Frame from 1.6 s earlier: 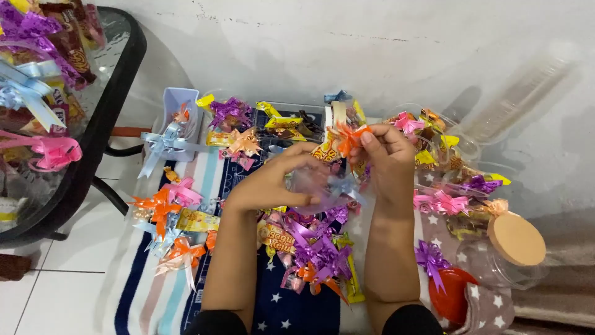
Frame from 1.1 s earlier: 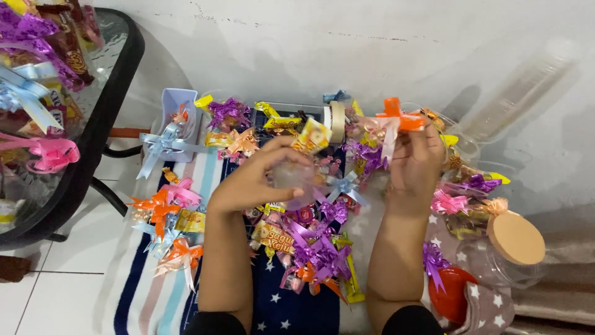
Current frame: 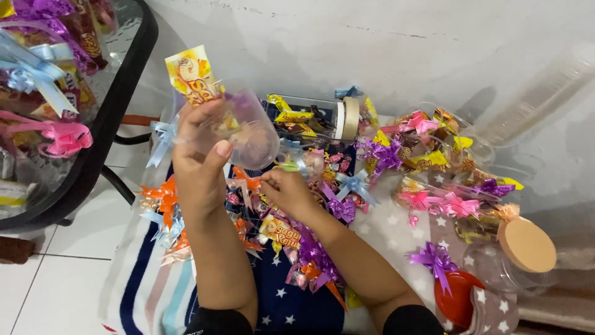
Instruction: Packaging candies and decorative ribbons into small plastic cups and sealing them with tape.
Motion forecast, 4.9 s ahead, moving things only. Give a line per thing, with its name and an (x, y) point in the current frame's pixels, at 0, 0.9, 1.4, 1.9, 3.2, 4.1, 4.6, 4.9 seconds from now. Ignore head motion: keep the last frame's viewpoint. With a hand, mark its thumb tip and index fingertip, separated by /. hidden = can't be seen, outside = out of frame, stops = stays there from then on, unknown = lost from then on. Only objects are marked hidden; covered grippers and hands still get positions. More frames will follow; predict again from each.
clear plastic cup: (240, 128) (320, 174) (322, 183) (312, 166) (322, 182) (315, 175) stops
yellow Sagu Keju snack packet: (198, 87) (320, 119) (349, 143) (384, 136) (342, 144) (327, 166) (319, 170) (317, 166)
left hand: (228, 143)/(217, 103) (320, 189)/(321, 144) (333, 211)/(343, 169) (316, 187)/(319, 145) (326, 202)/(332, 168) (325, 189)/(330, 156) (329, 188)/(339, 159) (330, 176)/(332, 153)
right hand: (262, 185)/(260, 181) (346, 144)/(343, 120) (354, 148)/(370, 118) (412, 130)/(429, 128) (363, 149)/(370, 128) (325, 174)/(332, 162) (332, 168)/(326, 165) (333, 169)/(329, 162)

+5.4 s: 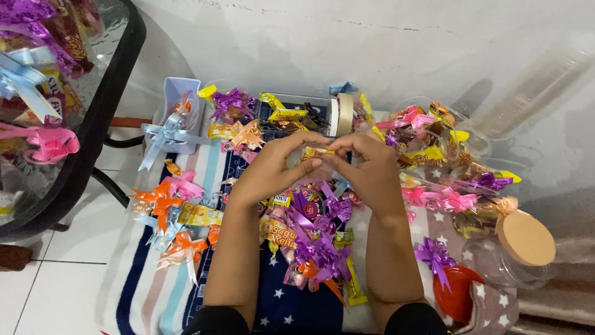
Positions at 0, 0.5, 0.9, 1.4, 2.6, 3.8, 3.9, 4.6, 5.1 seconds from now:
clear plastic cup: (311, 167) (312, 166) (300, 156) (223, 123) (222, 120) (222, 120) (222, 120) (241, 129) (244, 131)
yellow Sagu Keju snack packet: (314, 155) (309, 155) (293, 149) (215, 126) (222, 125) (223, 125) (223, 126) (243, 130) (246, 132)
small yellow and pink candy packet: hidden hidden hidden hidden hidden hidden (313, 170) (334, 147) (331, 144)
left hand: (322, 161)/(328, 142) (317, 157)/(324, 146) (300, 138)/(303, 132) (178, 109)/(181, 108) (188, 108)/(193, 105) (191, 109)/(193, 105) (191, 108)/(193, 105) (222, 111)/(223, 109) (228, 111)/(229, 108)
right hand: (326, 158)/(328, 149) (325, 154)/(323, 155) (343, 139)/(347, 144) (324, 166)/(320, 163) (317, 194)/(314, 186) (318, 187)/(308, 170) (320, 186)/(309, 172) (332, 151)/(331, 136) (353, 131)/(339, 127)

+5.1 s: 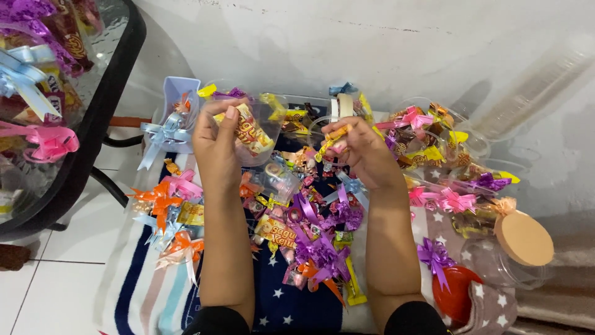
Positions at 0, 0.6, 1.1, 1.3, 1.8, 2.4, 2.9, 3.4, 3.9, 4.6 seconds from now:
clear plastic cup: (246, 128) (263, 131) (285, 148) (302, 159) (311, 174) (295, 140) (246, 122) (251, 135) (290, 180) (278, 178)
yellow Sagu Keju snack packet: (248, 129) (258, 132) (275, 147) (292, 157) (308, 169) (287, 128) (236, 110) (244, 122) (287, 174) (268, 173)
small yellow and pink candy packet: (332, 142) (335, 149) (339, 139) (342, 136) (327, 154) (297, 144) (254, 126) (258, 136) (294, 190) (284, 188)
left hand: (231, 108)/(231, 105) (253, 112)/(253, 109) (286, 131)/(287, 124) (304, 147)/(309, 136) (321, 172)/(328, 144) (282, 126)/(285, 105) (219, 112)/(223, 90) (234, 124)/(233, 106) (287, 181)/(285, 161) (260, 183)/(256, 158)
right hand: (354, 129)/(340, 126) (357, 138)/(329, 140) (349, 142)/(344, 133) (354, 146)/(356, 141) (338, 165)/(335, 156) (363, 138)/(352, 128) (316, 168)/(305, 165) (303, 170)/(302, 161) (316, 170)/(320, 168) (319, 176)/(314, 172)

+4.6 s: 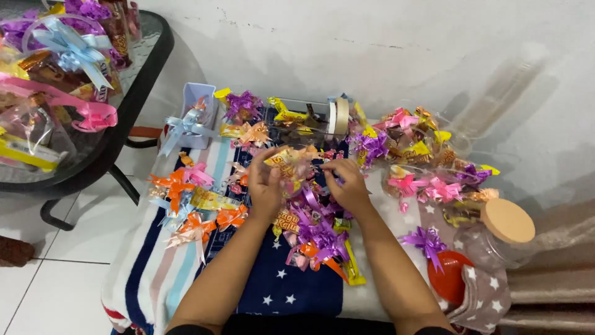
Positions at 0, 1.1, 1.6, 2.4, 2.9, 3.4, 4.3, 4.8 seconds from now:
clear plastic cup: (291, 167) (287, 168) (252, 153) (262, 156) (286, 172) (303, 182) (306, 189) (307, 188)
yellow Sagu Keju snack packet: (283, 163) (281, 164) (248, 156) (256, 155) (280, 169) (300, 182) (305, 185) (305, 185)
small yellow and pink candy packet: (296, 177) (295, 173) (263, 165) (272, 168) (291, 182) hidden hidden hidden
clear plastic handle strip: hidden hidden hidden hidden (351, 135) (354, 143) (321, 154) (315, 155)
left hand: (275, 170)/(272, 150) (272, 163)/(271, 156) (233, 149)/(230, 146) (244, 147)/(244, 145) (272, 157)/(271, 153) (301, 172)/(299, 160) (304, 178)/(305, 172) (304, 177)/(305, 171)
right hand: (325, 171)/(321, 167) (331, 165)/(334, 159) (329, 174)/(317, 171) (332, 168)/(332, 166) (368, 159)/(366, 159) (372, 170)/(366, 170) (343, 175)/(337, 180) (340, 179)/(337, 160)

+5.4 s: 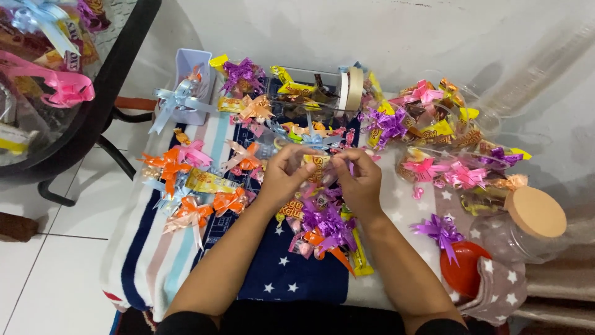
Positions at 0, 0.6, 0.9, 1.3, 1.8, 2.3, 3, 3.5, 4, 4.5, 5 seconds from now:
clear plastic cup: (314, 172) (285, 150) (257, 132) (262, 135) (271, 140) (272, 141) (235, 134) (234, 133) (242, 132) (207, 131) (201, 141)
yellow Sagu Keju snack packet: (314, 167) (279, 148) (254, 134) (259, 138) (267, 141) (267, 142) (231, 131) (231, 131) (239, 132) (203, 127) (198, 136)
small yellow and pink candy packet: hidden hidden (266, 147) (272, 151) (278, 157) (278, 158) (249, 146) (250, 144) (258, 147) (226, 142) (210, 152)
clear plastic handle strip: (314, 141) (284, 119) (247, 104) (255, 103) (266, 106) (265, 107) (208, 98) (208, 97) (221, 100) (171, 95) (155, 98)
purple-handled scissors: (302, 181) (302, 181) (302, 181) (302, 181) (302, 181) (302, 181) (299, 178) (311, 175) (322, 173) (328, 165) (326, 173)
left hand: (317, 165)/(315, 150) (273, 139)/(272, 137) (240, 130)/(239, 127) (246, 131)/(245, 130) (254, 134)/(252, 132) (256, 134)/(255, 131) (213, 128)/(212, 128) (214, 127)/(212, 126) (224, 128)/(222, 127) (180, 123)/(183, 122) (167, 127)/(181, 128)
right hand: (333, 159)/(331, 160) (337, 152)/(334, 143) (335, 163)/(330, 159) (324, 165)/(320, 157) (330, 160)/(326, 150) (326, 154)/(324, 148) (298, 192)/(289, 181) (308, 180)/(317, 178) (326, 182)/(335, 182) (331, 173)/(336, 168) (318, 166)/(318, 163)

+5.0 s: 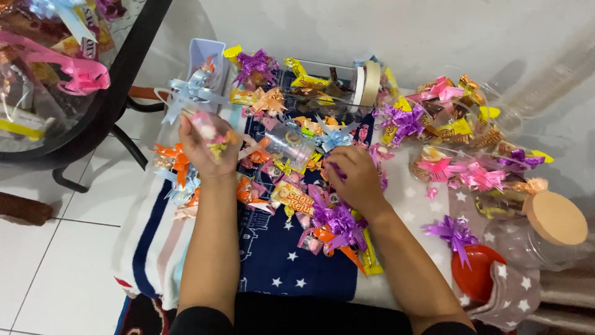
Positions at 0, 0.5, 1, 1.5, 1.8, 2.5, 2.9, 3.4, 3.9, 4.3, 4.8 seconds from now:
clear plastic cup: (209, 135) (190, 164) (188, 168) (197, 166) (232, 166) (263, 130) (249, 124) (238, 126) (237, 129) (250, 129) (269, 131)
yellow Sagu Keju snack packet: (206, 130) (187, 159) (187, 164) (194, 163) (232, 160) (263, 126) (247, 123) (233, 125) (232, 125) (249, 126) (265, 133)
small yellow and pink candy packet: (218, 146) (203, 172) (204, 177) (210, 177) (231, 167) (272, 147) (261, 141) (252, 144) (250, 143) (263, 148) (277, 152)
clear plastic handle strip: (165, 91) (146, 139) (142, 130) (151, 128) (190, 115) (262, 92) (233, 86) (207, 88) (206, 90) (231, 91) (252, 101)
clear plastic cup with orange ribbon: (289, 146) (289, 146) (287, 149) (305, 133) (327, 129) (360, 114) (377, 111) (284, 119) (275, 124) hidden hidden
left hand: (176, 120)/(190, 122) (169, 137)/(171, 136) (173, 142)/(174, 142) (178, 139)/(180, 140) (215, 141)/(220, 138) (253, 121)/(250, 120) (233, 117)/(231, 118) (212, 118)/(213, 118) (212, 116)/(213, 116) (231, 122)/(227, 121) (251, 127)/(250, 127)
right hand: (327, 164)/(327, 160) (322, 166)/(322, 159) (300, 173)/(312, 142) (308, 151)/(327, 125) (356, 141)/(345, 124) (375, 129)/(362, 117) (393, 128)/(385, 114) (333, 145)/(331, 131) (392, 124)/(391, 113) (362, 133)/(361, 127) (368, 73)/(381, 65)

